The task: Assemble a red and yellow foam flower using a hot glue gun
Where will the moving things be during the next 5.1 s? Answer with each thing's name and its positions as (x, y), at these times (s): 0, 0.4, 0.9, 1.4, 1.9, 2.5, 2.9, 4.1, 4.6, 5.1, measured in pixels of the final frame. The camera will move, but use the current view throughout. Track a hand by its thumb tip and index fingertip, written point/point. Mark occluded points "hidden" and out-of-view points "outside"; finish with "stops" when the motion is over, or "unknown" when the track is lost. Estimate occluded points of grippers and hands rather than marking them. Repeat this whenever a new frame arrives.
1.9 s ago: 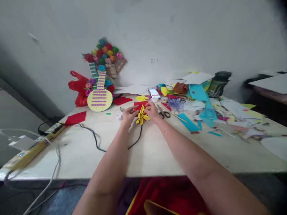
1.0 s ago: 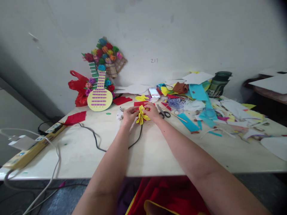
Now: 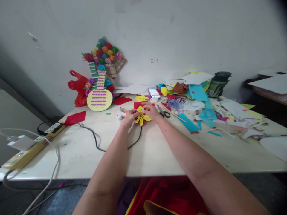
thin wooden stick: (178, 117) (178, 117) (178, 117) hidden hidden (148, 104) (144, 108) (142, 109) stops
right hand: (142, 110)/(142, 110) (142, 110)/(142, 110) (143, 107)/(142, 106) (164, 107)/(166, 105) (164, 106)/(166, 105) (148, 105)/(148, 108) (145, 109)/(143, 107) (145, 111)/(141, 110) stops

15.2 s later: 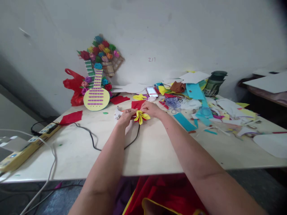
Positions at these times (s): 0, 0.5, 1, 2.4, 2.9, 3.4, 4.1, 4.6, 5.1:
red and yellow foam flower: (141, 116) (141, 116) (140, 115) (139, 115) (139, 114) (138, 114) (137, 114) (136, 112) (133, 110)
thin wooden stick: hidden hidden hidden hidden hidden hidden hidden (143, 109) (148, 103)
left hand: (139, 110)/(137, 113) (139, 110)/(137, 114) (137, 110)/(136, 113) (137, 112)/(136, 113) (134, 108)/(136, 110) (139, 112)/(137, 110) (137, 111)/(136, 110) (134, 110)/(132, 108) (132, 108)/(129, 108)
right hand: (141, 110)/(140, 113) (141, 110)/(140, 112) (140, 109)/(139, 112) (141, 111)/(140, 113) (142, 111)/(139, 111) (141, 110)/(138, 109) (140, 110)/(139, 107) (141, 109)/(142, 106) (150, 103)/(151, 104)

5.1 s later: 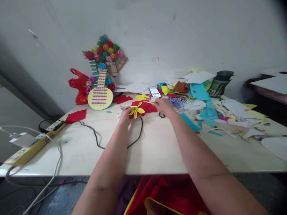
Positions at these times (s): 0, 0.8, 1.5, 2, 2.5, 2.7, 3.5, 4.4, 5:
red and yellow foam flower: (136, 110) (134, 109) (119, 106) (110, 106) (124, 107) (127, 108) stops
white hot glue gun: (120, 112) (120, 112) (120, 112) (122, 114) (138, 103) (139, 103) (137, 105) stops
thin wooden stick: (152, 103) (159, 104) (168, 109) stops
left hand: (135, 108)/(132, 107) (133, 107)/(129, 106) (117, 104)/(115, 106) (108, 105)/(105, 108) (122, 106)/(120, 105) (124, 106)/(123, 104) (126, 107)/(126, 105) stops
right hand: (154, 103)/(154, 104) (161, 106)/(159, 105) (129, 115)/(128, 113) (133, 112)/(132, 110) (140, 107)/(142, 108) (139, 108)/(142, 110) (138, 111)/(141, 111) (138, 111)/(140, 108) (138, 111)/(140, 108)

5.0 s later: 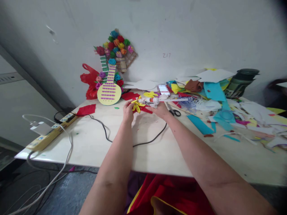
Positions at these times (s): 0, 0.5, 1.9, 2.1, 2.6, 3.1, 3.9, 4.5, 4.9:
red and yellow foam flower: (137, 105) (137, 105) (138, 105) (141, 106) (146, 109) (147, 109) (146, 107) (147, 106) (149, 108)
white hot glue gun: (151, 101) (150, 102) hidden (156, 96) (157, 95) (157, 96) (160, 94) (163, 93) (161, 95)
left hand: (135, 102)/(134, 101) (135, 103)/(134, 101) (136, 103)/(135, 102) (138, 103)/(137, 102) (145, 106)/(145, 104) (145, 106)/(144, 103) (144, 105)/(143, 103) (142, 106)/(144, 103) (145, 106)/(146, 103)

